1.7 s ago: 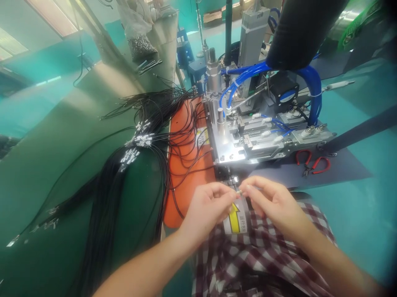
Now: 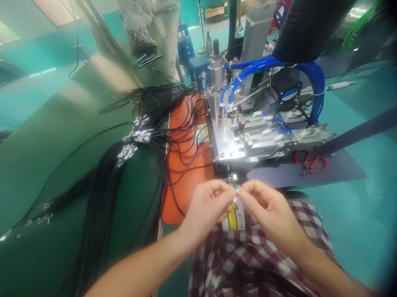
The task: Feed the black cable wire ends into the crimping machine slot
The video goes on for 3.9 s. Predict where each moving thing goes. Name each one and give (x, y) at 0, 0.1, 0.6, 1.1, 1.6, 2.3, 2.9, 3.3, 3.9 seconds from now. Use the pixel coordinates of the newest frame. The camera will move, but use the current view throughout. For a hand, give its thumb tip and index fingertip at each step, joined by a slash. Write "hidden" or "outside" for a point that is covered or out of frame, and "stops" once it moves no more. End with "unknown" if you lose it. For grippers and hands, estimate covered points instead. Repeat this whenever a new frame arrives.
black cable with stripped wire ends: (238, 191) (237, 191) (237, 195) (234, 179) (233, 175) stops
left hand: (238, 192)/(235, 201) (239, 193)/(235, 202) (240, 197)/(234, 209) (224, 183)/(229, 186) (219, 181)/(231, 176) (222, 179)/(231, 175) (223, 181)/(232, 174) stops
right hand: (239, 191)/(243, 201) (239, 191)/(243, 202) (239, 189)/(251, 205) (246, 172)/(251, 186) (239, 171)/(243, 184) stops

